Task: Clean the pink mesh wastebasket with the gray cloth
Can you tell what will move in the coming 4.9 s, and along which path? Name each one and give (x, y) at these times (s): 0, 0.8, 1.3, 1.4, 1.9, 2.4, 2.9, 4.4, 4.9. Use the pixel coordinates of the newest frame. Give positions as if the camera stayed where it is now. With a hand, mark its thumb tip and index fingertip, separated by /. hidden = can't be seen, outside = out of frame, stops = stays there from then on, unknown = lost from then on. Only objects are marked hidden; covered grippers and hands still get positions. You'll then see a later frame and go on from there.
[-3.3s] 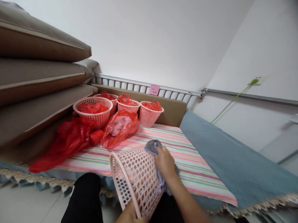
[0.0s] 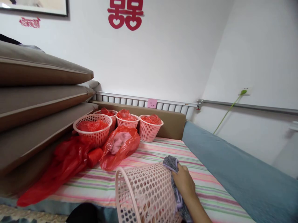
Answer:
pink mesh wastebasket: hidden hidden hidden hidden (151, 203) (162, 198) (155, 210) (157, 204) hidden
gray cloth: (175, 177) (173, 181) (142, 195) (138, 194) (177, 181) (142, 190) (183, 182) (187, 188) (142, 185)
right hand: (174, 169)/(174, 165) (173, 176)/(169, 170) (141, 196)/(137, 190) (136, 201)/(131, 193) (178, 174)/(176, 169) (137, 195)/(133, 190) (180, 172)/(178, 170) (185, 177)/(183, 174) (139, 191)/(136, 183)

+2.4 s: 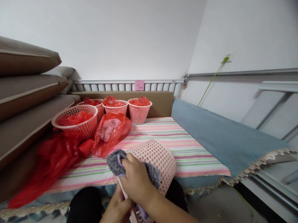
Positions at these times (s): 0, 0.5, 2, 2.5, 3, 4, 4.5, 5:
pink mesh wastebasket: (148, 170) (142, 181) (144, 176) hidden hidden hidden (151, 171) (136, 172)
gray cloth: (129, 168) (169, 152) (172, 156) (128, 164) (172, 155) (171, 153) (139, 159) (156, 154)
left hand: (138, 193)/(131, 169) (145, 205)/(142, 175) (154, 205)/(154, 184) unknown
right hand: (124, 173)/(121, 170) (165, 145)/(164, 143) (170, 148)/(169, 145) (126, 170)/(123, 164) (173, 149)/(171, 145) (172, 146)/(170, 143) (137, 158)/(135, 156) (156, 148)/(154, 144)

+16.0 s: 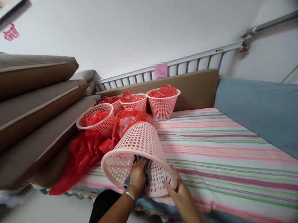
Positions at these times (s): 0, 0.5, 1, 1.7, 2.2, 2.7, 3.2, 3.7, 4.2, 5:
pink mesh wastebasket: (141, 157) (151, 155) (167, 153) (170, 154) (155, 152) (154, 153) (149, 157) (146, 155) (162, 157) (165, 164)
gray cloth: (139, 170) (172, 182) (166, 171) (144, 166) (162, 180) (146, 166) (136, 165) (147, 174) (171, 192) (138, 170)
left hand: (141, 170)/(147, 161) (169, 176)/(177, 162) (165, 172)/(171, 162) (146, 171)/(152, 166) (158, 179)/(166, 171) (149, 168)/(154, 162) (143, 169)/(149, 166) (147, 174)/(155, 164) (170, 181)/(179, 168) (146, 172)/(151, 169)
right hand: (166, 182)/(167, 172) (184, 178)/(182, 170) (182, 179)/(182, 175) (186, 182)/(190, 161) (175, 182)/(178, 167) (171, 181)/(173, 169) (179, 181)/(178, 161) (172, 181)/(170, 171) (185, 183)/(187, 168) (192, 189)/(190, 168)

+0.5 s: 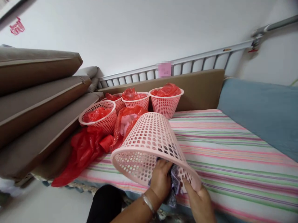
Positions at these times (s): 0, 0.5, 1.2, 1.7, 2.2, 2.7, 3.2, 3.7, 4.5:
pink mesh wastebasket: (153, 152) (168, 150) (172, 151) (156, 149) (155, 149) (151, 154) (147, 152) (164, 153) (167, 160)
gray cloth: (171, 180) (165, 168) (144, 163) (161, 177) (145, 163) (136, 162) (146, 170) (170, 189) (138, 167)
left hand: (168, 174)/(177, 161) (164, 170)/(171, 161) (146, 168)/(152, 163) (157, 176)/(165, 169) (149, 165)/(154, 159) (143, 166)/(149, 163) (147, 170)/(154, 162) (169, 179)/(178, 167) (146, 169)/(150, 166)
right hand: (183, 176)/(181, 169) (181, 177)/(181, 173) (185, 180)/(190, 160) (175, 179)/(177, 165) (170, 178)/(172, 167) (179, 179)/(178, 160) (171, 178)/(169, 169) (185, 181)/(187, 166) (191, 187)/(190, 167)

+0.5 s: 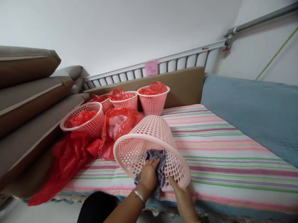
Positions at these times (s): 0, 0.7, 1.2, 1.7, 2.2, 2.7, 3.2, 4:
pink mesh wastebasket: (152, 151) (150, 154) (139, 152) (138, 152) (131, 159) (130, 156) (140, 159) (144, 165)
gray cloth: (155, 167) (134, 164) (151, 177) (135, 164) (126, 165) (136, 172) (159, 188) (128, 169)
left hand: (154, 169)/(160, 159) (136, 169)/(142, 164) (147, 176)/(155, 168) (139, 166)/(144, 159) (132, 168)/(139, 164) (137, 172)/(144, 162) (158, 177)/(167, 164) (135, 171)/(140, 167)
right hand: (169, 175)/(170, 170) (172, 178)/(176, 157) (163, 178)/(166, 163) (158, 177)/(161, 165) (166, 177)/(165, 158) (159, 177)/(158, 168) (171, 179)/(173, 163) (177, 184)/(176, 164)

